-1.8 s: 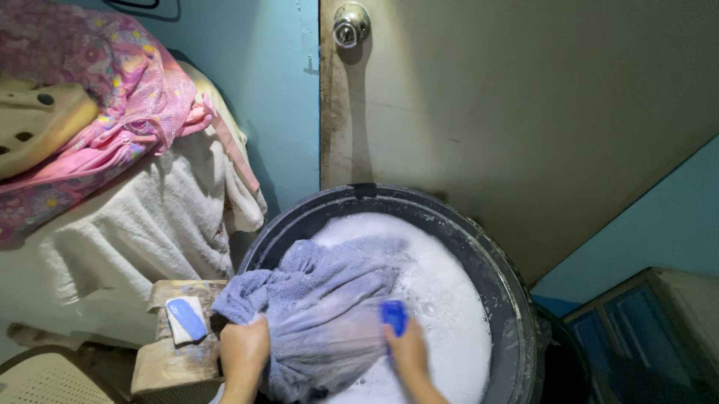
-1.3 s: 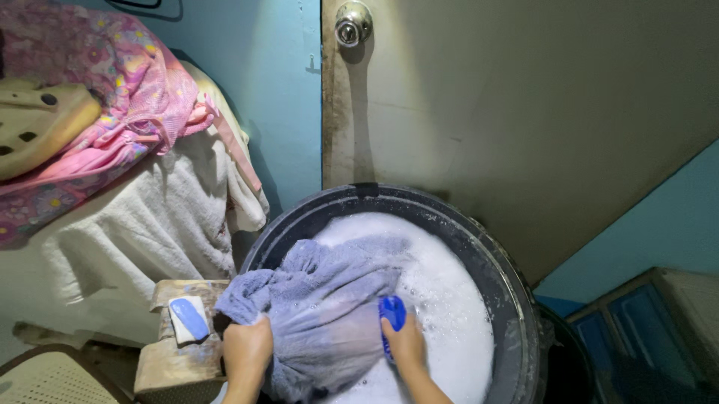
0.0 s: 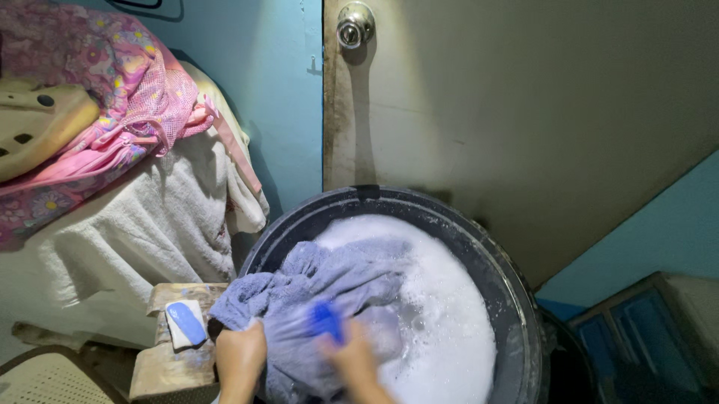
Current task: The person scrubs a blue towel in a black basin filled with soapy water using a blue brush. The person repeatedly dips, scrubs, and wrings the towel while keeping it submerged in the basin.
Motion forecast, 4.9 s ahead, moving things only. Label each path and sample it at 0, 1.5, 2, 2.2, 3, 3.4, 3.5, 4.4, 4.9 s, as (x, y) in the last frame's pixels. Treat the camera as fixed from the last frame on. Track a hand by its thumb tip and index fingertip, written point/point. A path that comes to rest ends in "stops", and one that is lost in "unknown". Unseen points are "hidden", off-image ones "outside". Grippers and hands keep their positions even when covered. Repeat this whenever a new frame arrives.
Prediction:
blue scrub brush: (327, 324) (325, 316) (325, 312) (340, 319) (309, 322) (370, 309) (307, 319) (362, 306) (360, 312)
left hand: (256, 319)/(246, 337) (260, 316)/(250, 326) (261, 319)/(248, 323) (256, 318)/(236, 321) (257, 318)/(248, 317) (254, 318)/(246, 315) (255, 318)/(250, 315) (256, 318)/(246, 318) (254, 319)/(242, 321)
right hand: (319, 342)/(338, 327) (315, 335)/(345, 314) (307, 331)/(339, 311) (334, 332)/(350, 323) (301, 341)/(327, 314) (360, 316)/(376, 312) (298, 338)/(325, 317) (351, 317)/(367, 313) (351, 325)/(369, 317)

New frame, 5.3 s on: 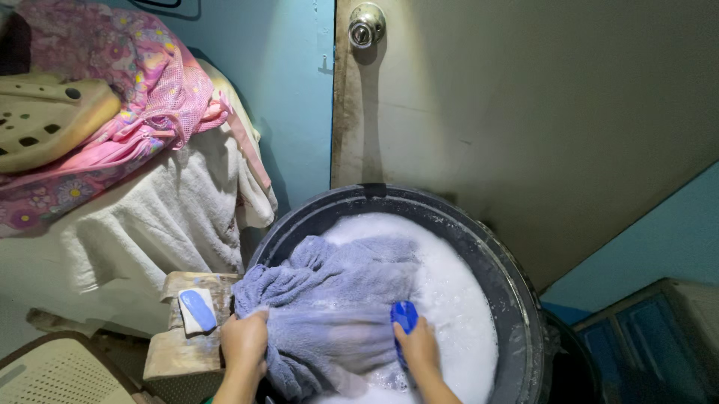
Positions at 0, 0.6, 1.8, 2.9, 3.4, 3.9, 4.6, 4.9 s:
blue towel: (326, 309) (323, 304) (338, 298) (336, 296) (335, 298) (336, 298) (328, 307) (331, 297)
blue scrub brush: (403, 325) (361, 303) (410, 235) (315, 320) (308, 331) (312, 336) (408, 324) (341, 316)
left hand: (263, 309)/(255, 306) (267, 306)/(258, 306) (277, 285)/(291, 273) (286, 313)/(268, 314) stops
right hand: (386, 319)/(402, 314) (349, 313)/(370, 307) (406, 232)/(403, 243) (311, 335)/(333, 310) (314, 338)/(336, 320) (316, 343)/(335, 319) (391, 319)/(402, 320) (329, 330)/(347, 317)

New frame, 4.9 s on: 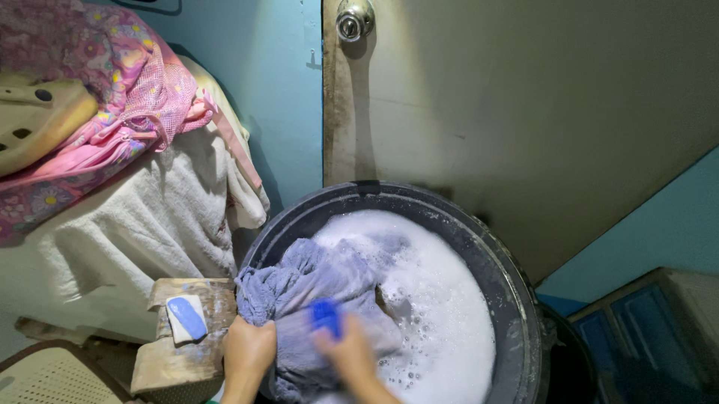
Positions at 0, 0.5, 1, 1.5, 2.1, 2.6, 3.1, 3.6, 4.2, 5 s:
blue towel: (317, 301) (312, 306) (373, 309) (336, 308) (319, 322) (316, 301) (320, 287) (322, 281) (319, 285) (321, 298)
blue scrub brush: (326, 321) (336, 318) (409, 320) stops
blue and white soap bar: (187, 319) (187, 319) (187, 319) hidden hidden hidden hidden (318, 299) hidden hidden
left hand: (267, 321)/(252, 322) (265, 320)/(253, 321) (319, 318)/(306, 316) (305, 333)/(290, 326) (279, 335)/(263, 320) (282, 327)/(265, 319) (285, 330)/(264, 313) (283, 327)/(262, 309) (262, 322)/(245, 318) (264, 322)/(245, 319)
right hand: (316, 335)/(335, 320) (326, 329)/(347, 320) (264, 294)/(272, 268) (214, 328)/(203, 298) outside (317, 306)/(313, 288) (326, 296)/(339, 282) (310, 300)/(333, 279) (296, 319)/(307, 288) (323, 321)/(335, 305)

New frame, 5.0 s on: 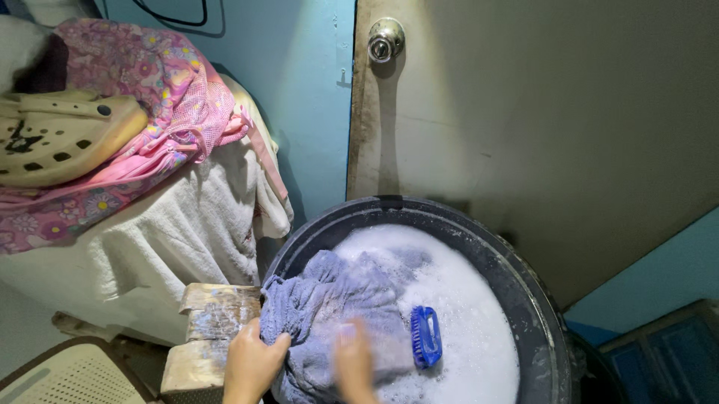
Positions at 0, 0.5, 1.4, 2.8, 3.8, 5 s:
blue scrub brush: (426, 337) (426, 337) (426, 337) (420, 331) (309, 345) (418, 338)
blue and white soap bar: hidden hidden (352, 326) (207, 334) stops
right hand: (339, 338)/(352, 322) (358, 325)/(374, 317) (349, 334)/(354, 320) (405, 324)/(448, 317) (310, 367)/(331, 328) (406, 343)/(421, 317)

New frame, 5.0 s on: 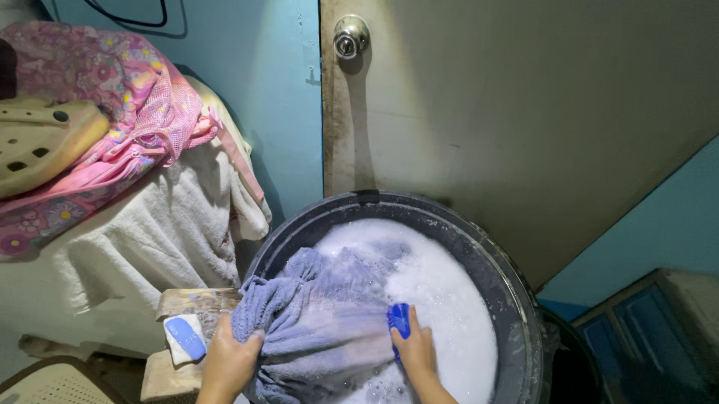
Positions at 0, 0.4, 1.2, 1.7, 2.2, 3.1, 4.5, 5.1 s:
blue towel: (320, 320) (313, 316) (333, 317) (334, 315) (326, 312) (324, 312) (316, 315) (318, 316)
blue scrub brush: (399, 325) (370, 320) (400, 325) (407, 317) (404, 313) (400, 320) (378, 315) (383, 314)
left hand: (258, 329)/(240, 316) (257, 329)/(243, 314) (265, 309)/(278, 303) (281, 331)/(259, 334) (264, 330)/(248, 329) (264, 329)/(245, 326) stops
right hand: (387, 331)/(401, 306) (366, 336)/(382, 305) (394, 331)/(412, 322) (392, 328)/(411, 326) (391, 319)/(404, 321) (390, 323)/(403, 322) (370, 325)/(381, 329) (372, 323)/(388, 319)

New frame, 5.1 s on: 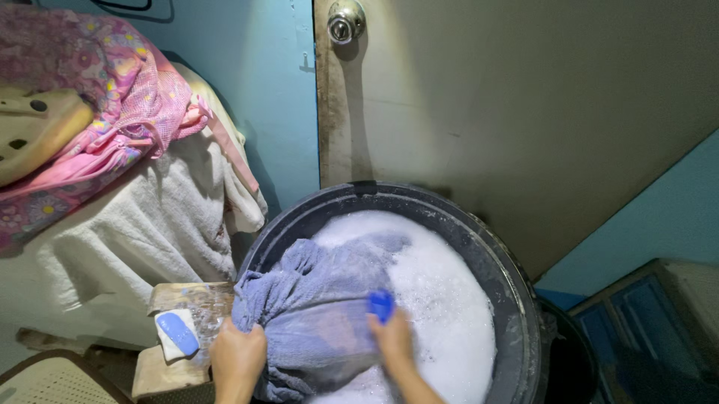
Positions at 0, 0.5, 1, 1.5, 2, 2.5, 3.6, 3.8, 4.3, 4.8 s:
blue towel: (315, 312) (322, 311) (360, 292) (381, 298) (377, 296) (386, 282) (353, 287) (336, 300) (321, 303) (324, 307)
blue scrub brush: (381, 310) (411, 321) (391, 289) (456, 270) (430, 311) (433, 319) (309, 334) (392, 314) (372, 318) (384, 327)
left hand: (254, 324)/(235, 325) (256, 321)/(243, 319) (342, 266)/(359, 264) (322, 274)/(312, 288) (332, 294)/(332, 300) (398, 307)/(366, 300) (286, 326)/(275, 315) (260, 332)/(249, 325) (258, 328)/(247, 321) (258, 330)/(245, 328)
right hand: (369, 317)/(386, 313) (406, 312)/(413, 326) (388, 277)/(376, 281) (449, 263)/(459, 273) (421, 314)/(436, 315) (418, 325)/(441, 326) (306, 359)/(334, 312) (380, 327)/(390, 326) (363, 324)/(380, 316) (366, 323)/(380, 325)

